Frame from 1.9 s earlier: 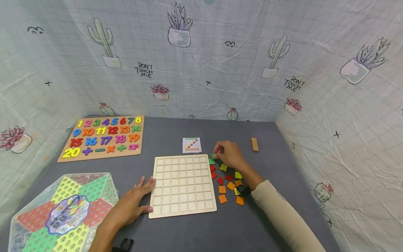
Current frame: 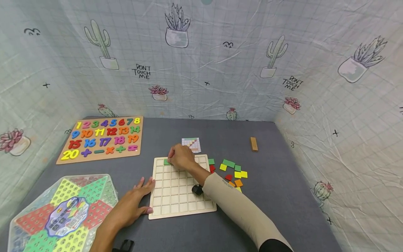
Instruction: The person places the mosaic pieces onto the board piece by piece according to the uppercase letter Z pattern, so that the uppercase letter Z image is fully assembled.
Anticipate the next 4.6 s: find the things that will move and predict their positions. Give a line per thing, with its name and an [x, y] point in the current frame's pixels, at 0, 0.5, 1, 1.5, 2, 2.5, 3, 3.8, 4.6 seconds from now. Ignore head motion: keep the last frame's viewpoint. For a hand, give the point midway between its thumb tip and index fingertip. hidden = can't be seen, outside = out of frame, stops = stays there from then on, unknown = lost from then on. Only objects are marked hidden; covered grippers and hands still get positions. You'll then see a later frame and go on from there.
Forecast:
green square tile: [211, 162] [211, 162] [211, 162] [211, 161] [210, 158] [188, 160] [174, 161] stops
right hand: [166, 161] [169, 161] [194, 158] [209, 162] [206, 158] [188, 158] [174, 161] [194, 160] [224, 164]

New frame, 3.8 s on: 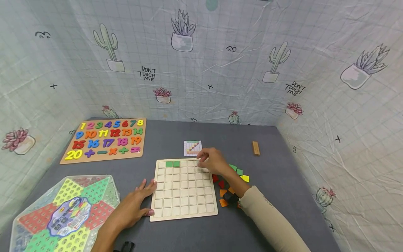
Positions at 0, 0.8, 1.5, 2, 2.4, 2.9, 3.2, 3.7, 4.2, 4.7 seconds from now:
green square tile: hidden [227, 166] [207, 162] [187, 163] [183, 164] stops
green square tile: [234, 167] [234, 167] [234, 167] [234, 167] [234, 167] [234, 167] [234, 167] [234, 167] [232, 168] [214, 162]
right hand: [196, 162] [226, 167] [206, 161] [187, 163] [183, 163] [190, 161] [208, 160] [227, 164] [230, 169] [213, 162]

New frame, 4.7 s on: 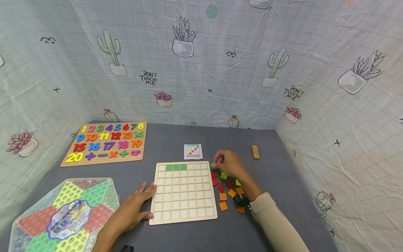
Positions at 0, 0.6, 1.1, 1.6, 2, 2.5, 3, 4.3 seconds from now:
green square tile: [214, 165] [192, 165] stops
green square tile: [239, 176] [239, 176] [239, 176] [239, 176] [239, 176] [238, 176] [234, 174] [197, 166]
right hand: [212, 165] [192, 164] [190, 166] [209, 166] [230, 171] [237, 177] [232, 175] [197, 166]

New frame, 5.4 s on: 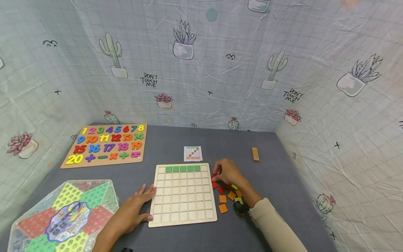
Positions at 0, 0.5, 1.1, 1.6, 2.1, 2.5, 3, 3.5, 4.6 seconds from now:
red quarter-circle tile: [215, 177] [215, 174] [205, 174] [197, 174] stops
yellow square tile: hidden hidden hidden hidden hidden hidden [223, 178] [218, 178] [190, 175]
right hand: [213, 178] [214, 175] [203, 172] [197, 174] [196, 175] [204, 172] [222, 178] [217, 178] [190, 174]

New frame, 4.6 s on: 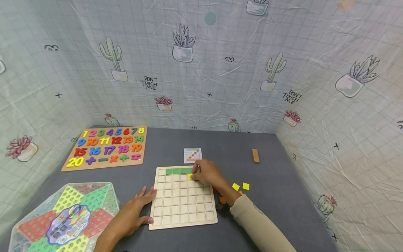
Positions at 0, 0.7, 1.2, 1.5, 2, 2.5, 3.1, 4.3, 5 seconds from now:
red quarter-circle tile: [215, 188] [215, 188] [216, 187] [218, 187] [209, 182] [195, 184] [191, 184] stops
right hand: [191, 176] [202, 177] [213, 189] [215, 190] [207, 182] [193, 183] [189, 184] [228, 186] [232, 189]

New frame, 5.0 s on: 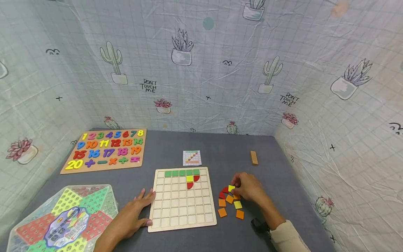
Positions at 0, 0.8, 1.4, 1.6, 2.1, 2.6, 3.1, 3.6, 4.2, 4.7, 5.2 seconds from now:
yellow square tile: [232, 188] [205, 185] [187, 184] [183, 186] stops
red quarter-circle tile: [225, 190] [225, 190] [225, 190] [225, 190] [224, 189] [222, 188] [221, 187] [222, 191] [218, 194] [202, 189] [184, 193]
right hand: [231, 190] [205, 184] [188, 184] [183, 185] [186, 184] [212, 188] [219, 189] [220, 191] [221, 191] [201, 188] [183, 192]

